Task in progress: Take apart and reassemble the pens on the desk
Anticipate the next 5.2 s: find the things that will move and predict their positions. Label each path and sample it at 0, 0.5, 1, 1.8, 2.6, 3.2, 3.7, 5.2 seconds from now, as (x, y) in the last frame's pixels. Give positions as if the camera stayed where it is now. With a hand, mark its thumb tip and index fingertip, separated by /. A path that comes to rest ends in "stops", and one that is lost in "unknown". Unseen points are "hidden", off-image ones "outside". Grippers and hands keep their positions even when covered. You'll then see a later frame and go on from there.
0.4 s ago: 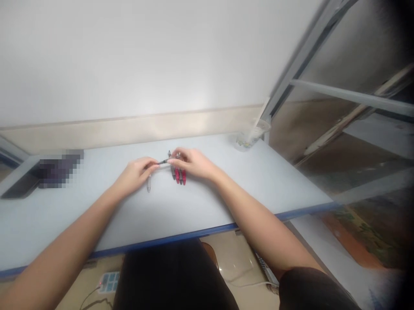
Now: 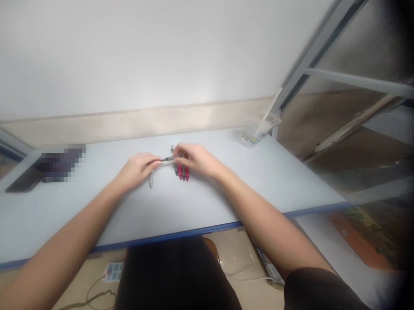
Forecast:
black gel pen: (164, 160) (164, 161) (164, 165) (168, 168) (165, 157) (172, 157) (170, 156) (165, 159)
left hand: (160, 162)/(162, 164) (163, 163)/(162, 171) (164, 165)/(165, 171) (157, 153)/(152, 152) (157, 165)/(151, 155) (156, 165)/(153, 149) (156, 165)/(154, 149) (153, 163)/(153, 151)
right hand: (170, 161)/(174, 162) (173, 159)/(178, 160) (170, 165)/(177, 169) (163, 163)/(168, 168) (163, 143)/(161, 139) (165, 139)/(168, 136) (163, 139)/(167, 135) (159, 141)/(161, 137)

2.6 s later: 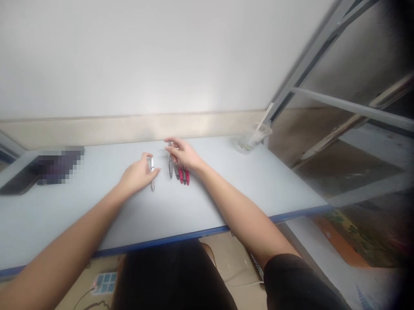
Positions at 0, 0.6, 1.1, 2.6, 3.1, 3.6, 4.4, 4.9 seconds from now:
black gel pen: (170, 162) (175, 161) (173, 161) (168, 163) (168, 161) (171, 166) (174, 172) (174, 172)
white pen: (153, 174) (155, 173) (155, 173) (153, 171) (149, 169) (150, 172) (150, 159) (157, 150)
left hand: (159, 169)/(152, 159) (158, 169)/(155, 153) (158, 169)/(156, 153) (155, 167)/(154, 155) (152, 167)/(153, 153) (152, 167)/(153, 154) (150, 156)/(140, 141) (149, 154)/(148, 156)
right hand: (165, 148)/(164, 144) (168, 144)/(170, 142) (166, 144)/(169, 140) (162, 146)/(164, 142) (162, 147)/(161, 143) (168, 153)/(164, 151) (160, 156)/(160, 158) (162, 147)/(180, 157)

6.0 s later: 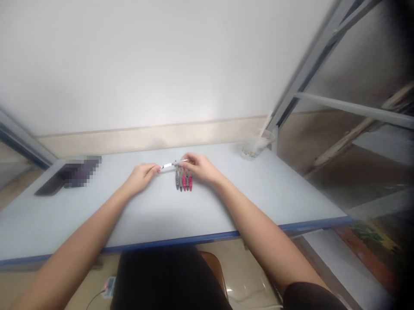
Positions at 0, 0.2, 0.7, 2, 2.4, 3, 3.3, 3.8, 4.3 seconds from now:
left hand: (159, 167)/(159, 175) (159, 166)/(160, 175) (166, 170)/(166, 175) (165, 170)/(158, 166) unknown
right hand: (179, 163)/(183, 167) (179, 159)/(184, 159) (188, 149)/(189, 146) (175, 164)/(179, 165) (175, 165)/(180, 168) (175, 169)/(178, 170) (174, 169)/(179, 170) (170, 170)/(175, 177) (165, 174)/(173, 176)

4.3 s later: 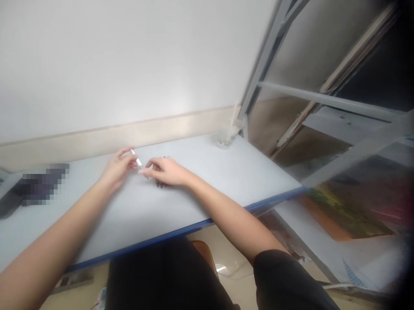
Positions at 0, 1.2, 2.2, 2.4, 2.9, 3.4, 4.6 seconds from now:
white pen: (138, 162) (152, 174) hidden hidden hidden hidden (139, 182)
red gel pen: (170, 176) (170, 176) (170, 173) (177, 165) (171, 153) (156, 152) (145, 171)
left hand: (140, 156)/(136, 149) (158, 163)/(153, 161) (165, 164)/(165, 158) (165, 168)/(168, 160) (164, 172)/(164, 162) (156, 174)/(158, 164) (147, 170)/(141, 184)
right hand: (141, 173)/(151, 174) (168, 171)/(169, 171) (166, 166)/(170, 166) (171, 165)/(174, 166) (170, 155)/(174, 159) (160, 149)/(166, 158) (151, 163)/(167, 172)

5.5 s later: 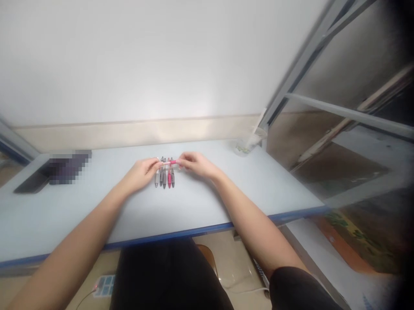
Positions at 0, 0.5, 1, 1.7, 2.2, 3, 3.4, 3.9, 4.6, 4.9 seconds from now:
red gel pen: (167, 164) (168, 163) (174, 156) (172, 158) (170, 162) (168, 165) (170, 167) (168, 167) (169, 166) (168, 162)
left hand: (161, 163)/(153, 172) (161, 163)/(158, 172) (163, 166)/(163, 168) (164, 165)/(166, 169) (166, 164)/(167, 165) (165, 169)/(162, 168) (165, 170)/(161, 167) (166, 169)/(162, 168) (166, 169)/(164, 167) (162, 161)/(161, 162)
right hand: (175, 160)/(181, 165) (177, 159)/(180, 160) (184, 147)/(188, 143) (183, 151)/(184, 146) (178, 153)/(190, 165) (174, 165)/(181, 167) (175, 163)/(183, 170) (175, 166)/(179, 168) (176, 162)/(182, 174) (175, 160)/(179, 168)

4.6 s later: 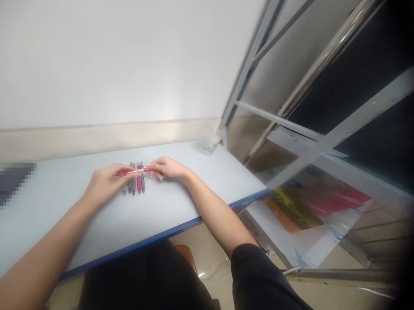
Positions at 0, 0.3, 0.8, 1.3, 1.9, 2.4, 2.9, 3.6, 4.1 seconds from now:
red gel pen: (138, 171) (136, 167) (140, 170) (149, 163) (156, 157) (158, 161) (155, 166) stops
left hand: (135, 174)/(132, 172) (129, 167)/(129, 168) (133, 168)/(131, 167) (136, 171)/(137, 165) (147, 179)/(141, 181) (143, 180)/(140, 181) (142, 180)/(140, 179) (143, 178)/(139, 181) (142, 179)/(137, 184)
right hand: (145, 166)/(153, 177) (144, 164)/(149, 172) (143, 167)/(149, 176) (142, 159)/(144, 163) (153, 150)/(151, 144) (155, 155)/(152, 145) (151, 158)/(151, 152) stops

